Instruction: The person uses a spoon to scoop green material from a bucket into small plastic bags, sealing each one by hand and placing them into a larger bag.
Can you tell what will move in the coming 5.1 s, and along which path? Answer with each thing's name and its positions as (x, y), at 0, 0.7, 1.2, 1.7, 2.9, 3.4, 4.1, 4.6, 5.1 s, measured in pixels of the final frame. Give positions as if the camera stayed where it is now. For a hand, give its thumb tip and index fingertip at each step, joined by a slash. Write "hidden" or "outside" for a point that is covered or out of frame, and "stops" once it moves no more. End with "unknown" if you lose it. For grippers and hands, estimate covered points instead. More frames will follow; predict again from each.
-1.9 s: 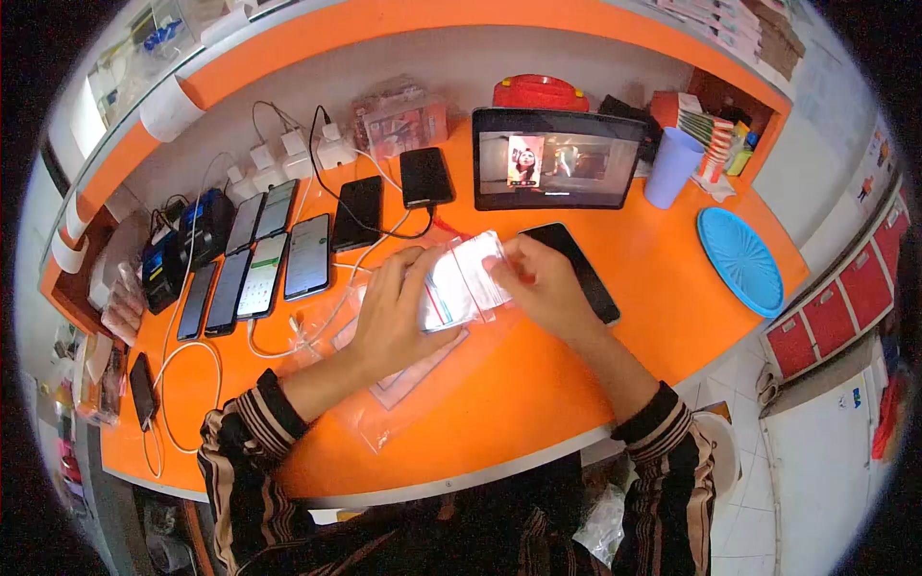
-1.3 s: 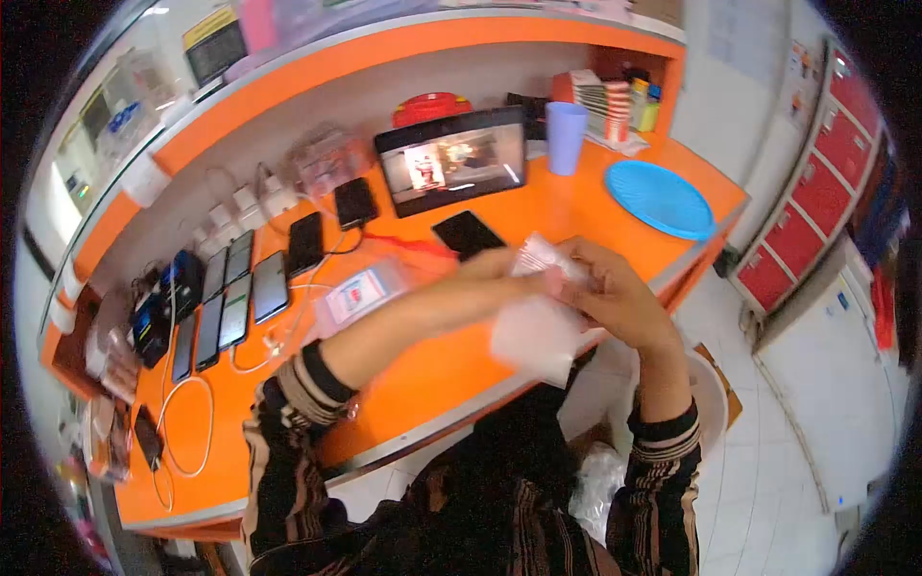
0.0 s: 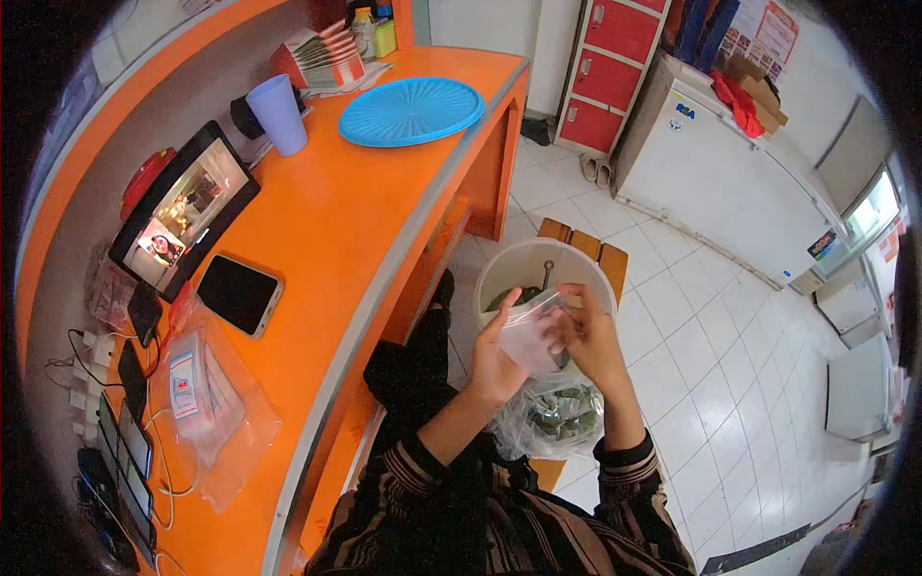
stack of small clear zip bags: (527, 340) (487, 363) (501, 374) (519, 385) (437, 393) (444, 381) (554, 325) (528, 315) (534, 334)
black long-handled spoon: (546, 278) (546, 278) (546, 278) (546, 278) (533, 305) (553, 317) (612, 308) (594, 306) (506, 317)
small clear zip bag: (549, 315) (509, 334) (520, 335) (531, 368) (444, 373) (459, 364) (562, 315) (537, 306) (552, 341)
left hand: (509, 306)/(524, 288) (512, 360)/(507, 356) (511, 366)/(502, 357) (532, 379)/(534, 339) (459, 387)/(453, 349) (475, 381)/(462, 340) (574, 331)/(566, 284) (556, 314)/(540, 282) (559, 348)/(543, 322)
right hand: (558, 318)/(561, 291) (513, 360)/(518, 347) (533, 352)/(541, 346) (531, 366)/(545, 332) (526, 290)/(533, 290) (545, 320)/(543, 321) (637, 303)/(636, 300) (590, 317)/(615, 292) (576, 327)/(576, 327)

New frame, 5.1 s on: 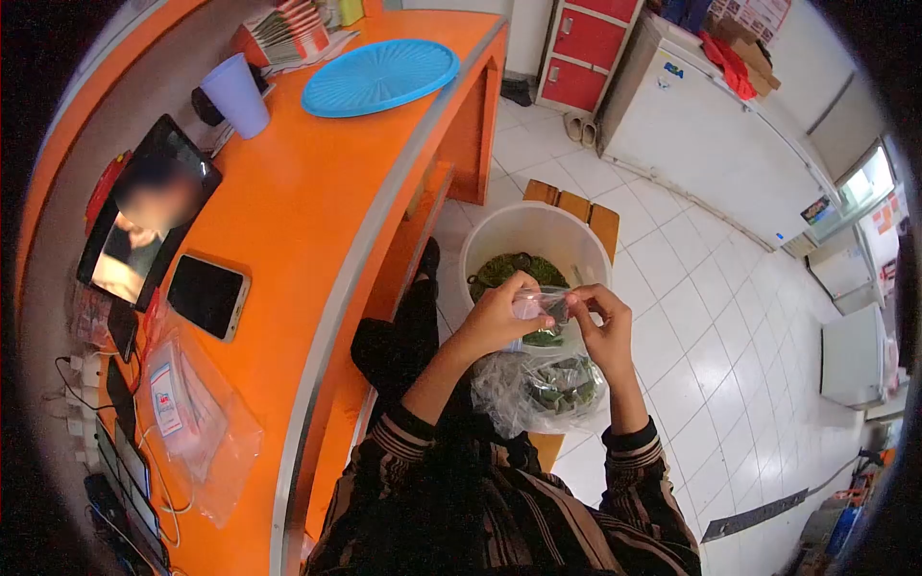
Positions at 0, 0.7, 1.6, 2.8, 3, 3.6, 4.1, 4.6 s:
stack of small clear zip bags: (524, 308) (541, 350) (489, 367) (471, 347) (476, 348) (505, 368) (499, 366) (404, 350)
black long-handled spoon: (490, 282) (490, 282) (490, 282) (490, 282) (490, 282) (490, 282) (490, 282) (496, 250)
small clear zip bag: (545, 315) (572, 358) hidden hidden hidden hidden hidden hidden
small clear zip bag: hidden hidden (520, 347) (493, 317) (497, 317) (512, 318) (506, 344) (411, 330)
left hand: (552, 323)/(534, 294) (563, 345)/(562, 334) (470, 326)/(488, 309) (504, 348)/(496, 347) (504, 346)/(496, 346) (515, 349)/(504, 345) (514, 360)/(510, 313) (434, 342)/(406, 291)
right hand: (570, 299)/(570, 299) (593, 344)/(591, 343) (526, 336)/(526, 340) (514, 345)/(506, 347) (512, 340)/(508, 337) (525, 331)/(540, 329) (501, 346)/(509, 310) (493, 255)/(494, 246)

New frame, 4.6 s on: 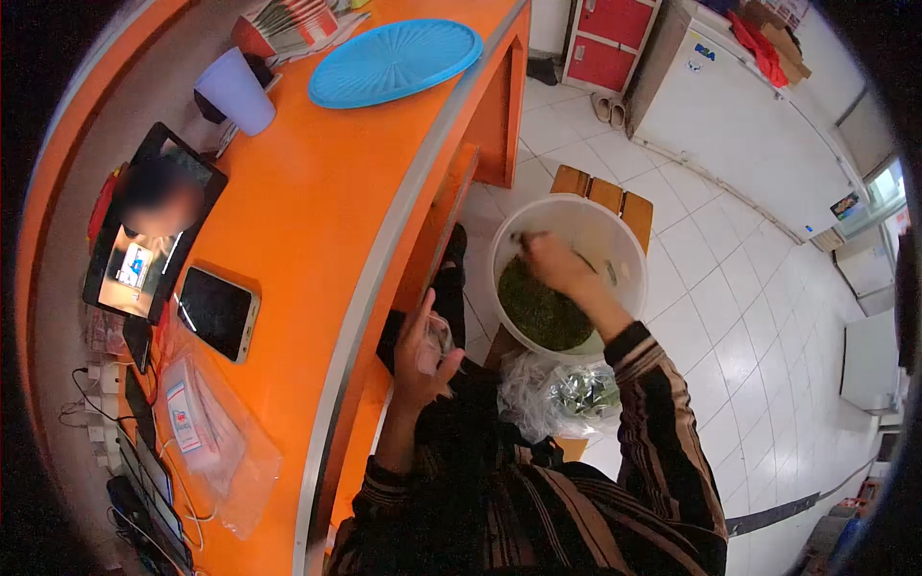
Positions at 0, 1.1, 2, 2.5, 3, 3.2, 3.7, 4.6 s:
stack of small clear zip bags: (429, 360) (489, 350) (575, 306) (546, 297) (531, 306) (538, 313) stops
black long-handled spoon: (527, 248) (630, 278) (638, 299) (618, 288) hidden hidden hidden hidden
small clear zip bag: (436, 338) (504, 331) (582, 295) (559, 287) (577, 315) stops
left hand: (461, 351)/(431, 296) (526, 351)/(503, 291) (595, 312)/(582, 271) (584, 300)/(561, 265) (562, 298)/(556, 293) (561, 306)/(558, 313) (561, 315)/(557, 315) (560, 309)/(556, 298)
right hand: (523, 252)/(525, 241) (657, 259)/(656, 259) (657, 305)/(669, 293) (631, 297)/(657, 273) (598, 297)/(597, 293) (591, 296)/(594, 282) (589, 305)/(589, 281) (597, 300)/(601, 277)

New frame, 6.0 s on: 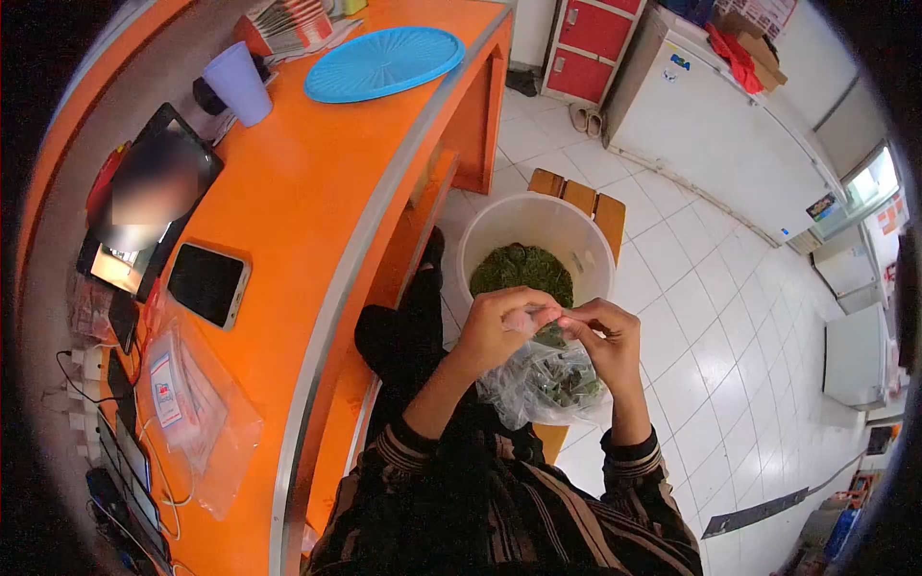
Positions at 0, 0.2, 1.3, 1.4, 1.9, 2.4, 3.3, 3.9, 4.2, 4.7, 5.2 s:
stack of small clear zip bags: (520, 324) (544, 345) (511, 364) (507, 358) (483, 351) (483, 354) (517, 379) (401, 339) (406, 343) (449, 356) (459, 321)
black long-handled spoon: hidden (520, 279) (520, 279) (520, 279) (520, 279) (520, 279) (520, 279) (520, 279) (512, 262) (527, 290) (595, 264)
small clear zip bag: (555, 328) (568, 342) hidden hidden hidden hidden hidden hidden hidden hidden hidden
small clear zip bag: hidden hidden hidden (537, 329) (538, 332) (519, 324) (530, 353) (413, 318) (421, 325) (468, 348) (476, 304)
left hand: (551, 324)/(546, 302) (550, 340)/(558, 315) (501, 327)/(519, 314) (496, 324)/(513, 310) (510, 358)/(503, 351) (513, 351)/(508, 353) (540, 378)/(536, 334) (431, 326)/(412, 281) (425, 336)/(425, 298) (471, 364)/(481, 334) (494, 324)/(483, 278)
right hand: (564, 323)/(566, 319) (574, 330)/(576, 324) (530, 337)/(531, 325) (540, 325)/(546, 308) (546, 318)/(563, 299) (526, 343)/(523, 352) (530, 349)/(541, 311) (518, 310)/(504, 304) (508, 277)/(506, 270) (519, 305)/(519, 307) (620, 244)/(613, 245)

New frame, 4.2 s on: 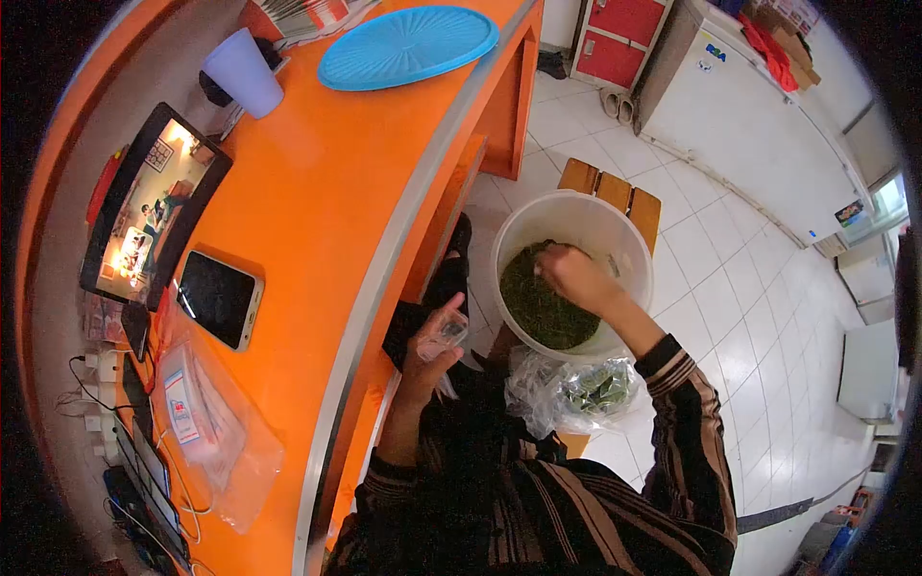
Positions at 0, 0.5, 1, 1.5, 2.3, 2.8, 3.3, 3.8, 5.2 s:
stack of small clear zip bags: (434, 350) (478, 365) (492, 335) (529, 321) (556, 318) (580, 298) (578, 296) (575, 295) (528, 304)
black long-handled spoon: (547, 266) (563, 298) (635, 273) (657, 270) (669, 270) (664, 298) (673, 297) (674, 295) hidden
small clear zip bag: (449, 331) (498, 357) (511, 317) (548, 305) (570, 303) (592, 283) (590, 281) (588, 279) (589, 308)
left hand: (453, 344)/(454, 301) (502, 376)/(512, 341) (529, 338)/(520, 289) (565, 327)/(552, 275) (583, 324)/(569, 270) (605, 300)/(592, 255) (603, 300)/(592, 253) (599, 298)/(588, 252) (549, 286)/(547, 295)
right hand: (543, 281)/(540, 273) (553, 313)/(553, 314) (662, 254)/(655, 253) (691, 258)/(684, 253) (707, 260)/(701, 255) (680, 301)/(683, 293) (690, 299)/(695, 290) (699, 297)/(702, 288) (603, 303)/(605, 282)

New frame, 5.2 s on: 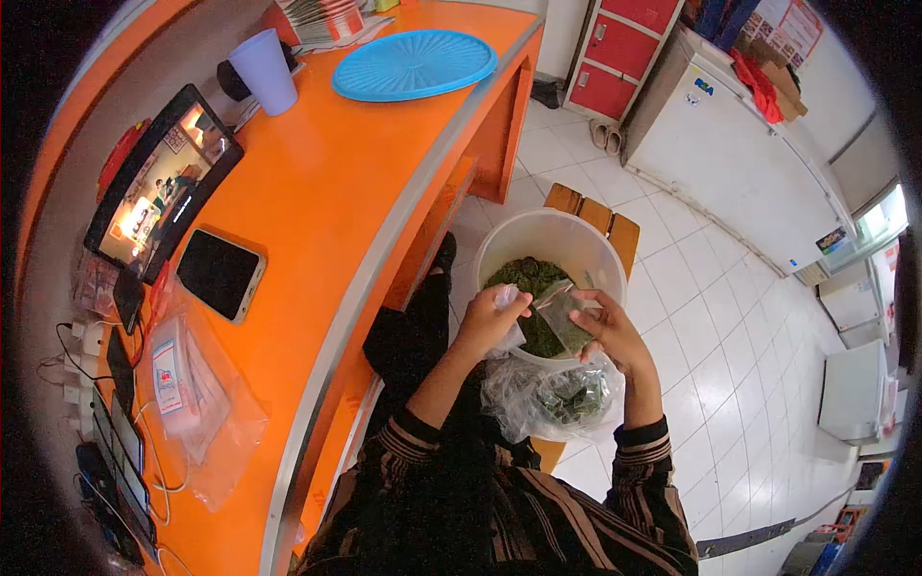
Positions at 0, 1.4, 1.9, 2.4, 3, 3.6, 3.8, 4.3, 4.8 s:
stack of small clear zip bags: (506, 310) (532, 323) (544, 356) (486, 347) (490, 355) (470, 359) (503, 367) (523, 366) (411, 317)
small clear zip bag: (563, 315) (563, 323) (566, 365) hidden hidden hidden hidden hidden hidden
small clear zip bag: hidden hidden hidden hidden (526, 342) (497, 340) (513, 329) (543, 339) (421, 298)
left hand: (526, 293)/(524, 303) (561, 328)/(555, 308) (559, 359)/(556, 348) (476, 323)/(481, 318) (510, 361)/(512, 358) (502, 360)/(501, 362) (512, 358)/(497, 352) (545, 363)/(543, 321) (450, 312)/(423, 273)
right hand: (576, 309)/(579, 292) (584, 314)/(580, 312) (575, 353)/(574, 354) (542, 361)/(541, 348) (525, 347)/(534, 335) (514, 348)/(507, 353) (535, 343)/(536, 335) (542, 334)/(558, 299) (520, 317)/(511, 314)

